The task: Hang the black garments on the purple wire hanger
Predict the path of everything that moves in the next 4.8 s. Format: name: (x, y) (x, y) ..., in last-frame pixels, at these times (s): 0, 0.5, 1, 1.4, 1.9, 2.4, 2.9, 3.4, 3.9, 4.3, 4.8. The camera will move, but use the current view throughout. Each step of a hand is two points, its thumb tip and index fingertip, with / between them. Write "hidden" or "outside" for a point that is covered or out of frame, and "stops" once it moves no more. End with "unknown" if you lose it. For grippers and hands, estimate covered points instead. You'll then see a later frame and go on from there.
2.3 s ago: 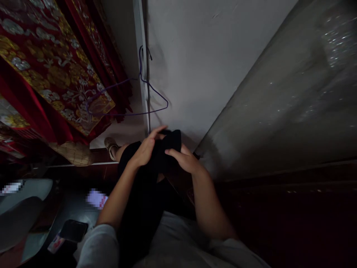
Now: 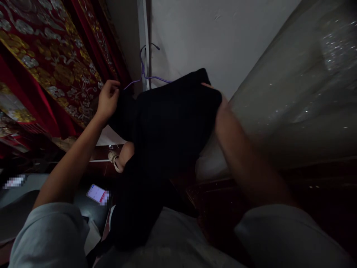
black garment: (159, 141) (155, 140) (145, 155) (134, 171) (145, 135) (145, 146) (147, 145) (149, 141) (141, 128) (144, 130) (149, 135)
purple wire hanger: (145, 79) (143, 81) (132, 99) (122, 117) (165, 63) (154, 77) (157, 78) (152, 83) stops

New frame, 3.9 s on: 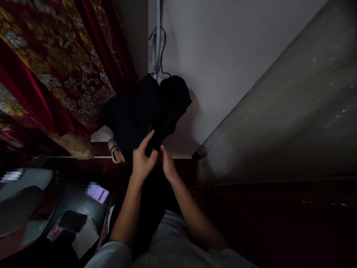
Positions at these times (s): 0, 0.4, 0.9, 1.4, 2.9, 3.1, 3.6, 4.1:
black garment: (145, 125) (149, 128) (154, 133) (155, 133) (159, 150) (155, 177) (164, 167) (154, 155)
left hand: (154, 150)/(155, 130) (155, 155)/(155, 135) (157, 156)/(155, 152) (160, 157)/(160, 157) (130, 137)/(130, 141) (152, 138)/(153, 139) (155, 153)/(145, 155) (145, 163)/(142, 151)
right hand: (160, 144)/(156, 155) (159, 148)/(159, 158) (161, 152)/(159, 163) (167, 119)/(168, 127) (159, 167)/(157, 172) (153, 163)/(152, 140) (178, 113)/(170, 109) unknown

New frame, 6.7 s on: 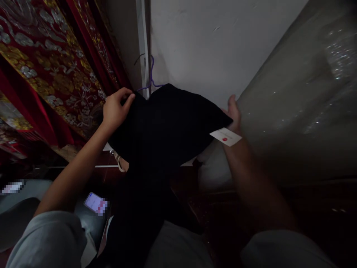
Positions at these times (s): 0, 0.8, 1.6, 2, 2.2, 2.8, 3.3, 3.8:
black garment: (159, 145) (139, 166) (145, 156) (141, 144) (145, 143) (154, 149) (147, 134) (145, 139)
purple wire hanger: (151, 86) (126, 103) (126, 100) (135, 82) (136, 82) (148, 89) (145, 89) (145, 89)
left hand: (134, 96)/(134, 96) (133, 105)/(134, 99) (115, 104)/(111, 94) (110, 122)/(103, 113) (122, 129)/(115, 118) (148, 145)/(152, 137) (145, 146)/(135, 140) (150, 156)/(146, 150)

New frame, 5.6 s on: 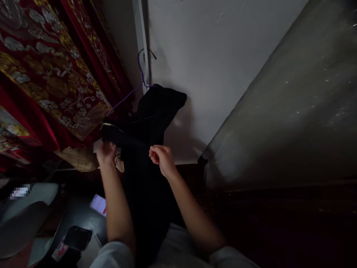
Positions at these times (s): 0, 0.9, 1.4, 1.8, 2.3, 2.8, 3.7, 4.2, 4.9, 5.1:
black garment: (144, 145) (150, 176) (143, 168) (144, 174) (143, 165) (149, 171) (149, 166) (157, 151) (155, 151) (157, 144)
purple wire hanger: (144, 86) (144, 86) (144, 86) (150, 87) (151, 87) (153, 86) (148, 88) (142, 88) (143, 85) (128, 84)
left hand: (100, 132)/(110, 140) (155, 143)/(163, 142) (135, 152)/(128, 156) (114, 147)/(116, 146) (127, 114)/(129, 100) (131, 120)/(139, 114) (125, 112)/(135, 104) (116, 98)/(116, 92) (130, 98)/(128, 97) (124, 93)/(126, 86)
right hand: (151, 146)/(151, 156) (153, 159)/(151, 155) (159, 112)/(154, 111) (175, 120)/(177, 123) (170, 121)/(170, 123) (172, 119)/(171, 115) (186, 116)/(181, 108) unknown

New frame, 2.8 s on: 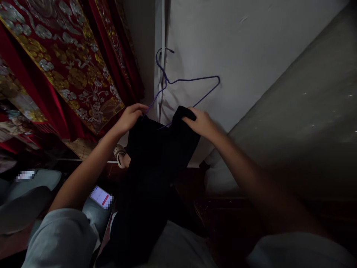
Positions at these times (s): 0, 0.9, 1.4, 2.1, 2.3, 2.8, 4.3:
black garment: (153, 167) (154, 162) (163, 149) (162, 149) (164, 141) (142, 176) (163, 139)
purple wire hanger: (167, 83) (161, 86) (155, 85) (156, 83) (141, 80) (132, 116) (170, 82)
left hand: (141, 115)/(149, 110) (136, 107)/(147, 100) (129, 93)/(129, 87) (143, 94)/(141, 93) (138, 88)/(141, 81) (143, 114)/(135, 116) (152, 151)/(156, 150)
right hand: (182, 119)/(180, 114) (198, 116)/(193, 108) unknown

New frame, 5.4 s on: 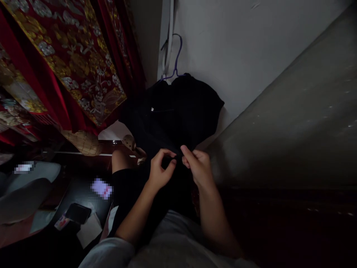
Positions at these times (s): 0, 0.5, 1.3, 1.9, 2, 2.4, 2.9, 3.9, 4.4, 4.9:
black garment: (170, 127) (175, 122) (161, 127) (172, 141) (170, 132) (162, 130) (178, 148) (171, 133) (166, 137) (170, 137)
left hand: (175, 158)/(174, 155) (189, 154)/(190, 154) (178, 158)/(178, 160) (178, 112)/(176, 102) (163, 125)/(158, 121) (160, 193)/(162, 180) (166, 211)/(177, 202) (151, 80)/(149, 89) (118, 92)/(120, 95) unknown
right hand: (180, 145)/(185, 162) (194, 142)/(196, 159) (212, 55)/(198, 80) (188, 103)/(185, 117) (192, 100)/(188, 114) (196, 100)/(192, 115) (200, 91)/(196, 110) (169, 114)/(169, 126) (165, 146)/(168, 155) (171, 138)/(169, 148)

